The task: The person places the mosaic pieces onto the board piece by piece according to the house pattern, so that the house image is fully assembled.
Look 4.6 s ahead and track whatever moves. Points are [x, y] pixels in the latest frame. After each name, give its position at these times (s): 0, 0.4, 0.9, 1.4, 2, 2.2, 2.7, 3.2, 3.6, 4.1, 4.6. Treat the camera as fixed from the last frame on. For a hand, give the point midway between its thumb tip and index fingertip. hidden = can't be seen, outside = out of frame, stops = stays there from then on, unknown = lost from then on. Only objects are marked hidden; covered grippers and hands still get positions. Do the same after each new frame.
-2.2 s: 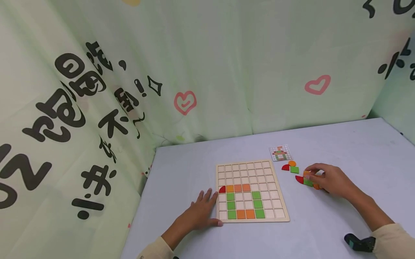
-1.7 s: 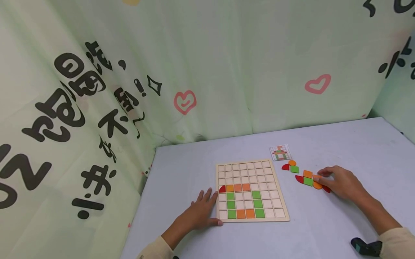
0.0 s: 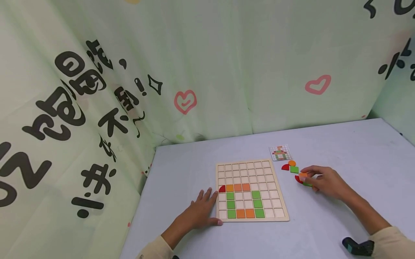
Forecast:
orange square tile: [303, 176] [291, 182] [276, 184] [265, 187] [259, 186] [257, 185] stops
right hand: [304, 176] [293, 182] [280, 184] [270, 186] [264, 184] [262, 184] [259, 184] stops

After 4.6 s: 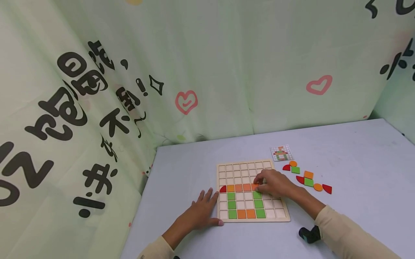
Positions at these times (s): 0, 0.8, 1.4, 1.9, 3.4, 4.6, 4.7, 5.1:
red quarter-circle tile: [287, 168] [287, 168] [286, 168] [286, 168] [283, 173] [265, 184] stops
right hand: [259, 185] [278, 168] [291, 167] [290, 167] [285, 173] [267, 184] stops

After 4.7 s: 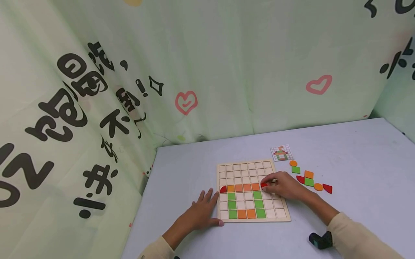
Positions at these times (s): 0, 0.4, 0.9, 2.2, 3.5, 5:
right hand: [266, 185] [266, 185] [266, 185] [282, 178] [304, 178] [294, 183]

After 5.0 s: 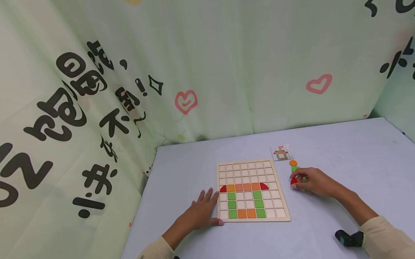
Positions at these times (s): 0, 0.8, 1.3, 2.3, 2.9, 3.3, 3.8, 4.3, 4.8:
red quarter-circle tile: [294, 181] [271, 181] [252, 180] [231, 180] stops
right hand: [294, 183] [273, 181] [256, 178] [235, 180] [235, 180] [236, 179] [251, 178] [281, 171] [298, 168]

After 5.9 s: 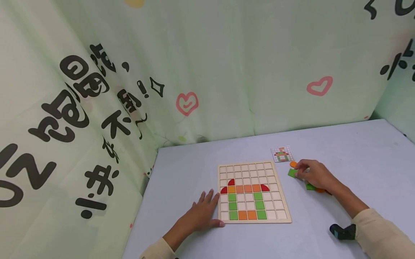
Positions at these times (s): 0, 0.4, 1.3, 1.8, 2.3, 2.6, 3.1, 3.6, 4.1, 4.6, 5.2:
green square tile: [292, 173] [291, 174] [271, 179] [259, 178] [246, 179] [241, 180] stops
right hand: [298, 171] [293, 171] [275, 178] [264, 177] [251, 178] [246, 179] [244, 180] [244, 179] [246, 179] [265, 180] [305, 180]

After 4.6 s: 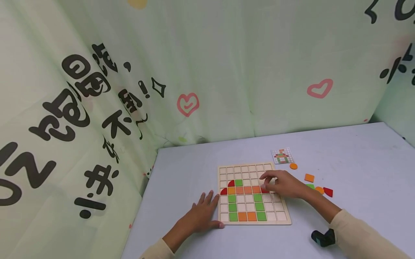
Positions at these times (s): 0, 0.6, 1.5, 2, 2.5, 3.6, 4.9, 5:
green square tile: [310, 186] [310, 187] [310, 187] [311, 186] [311, 186] [290, 188] [264, 183] [260, 181]
right hand: [265, 182] [305, 183] [313, 187] [312, 186] [312, 185] [289, 189] [267, 183] [263, 181]

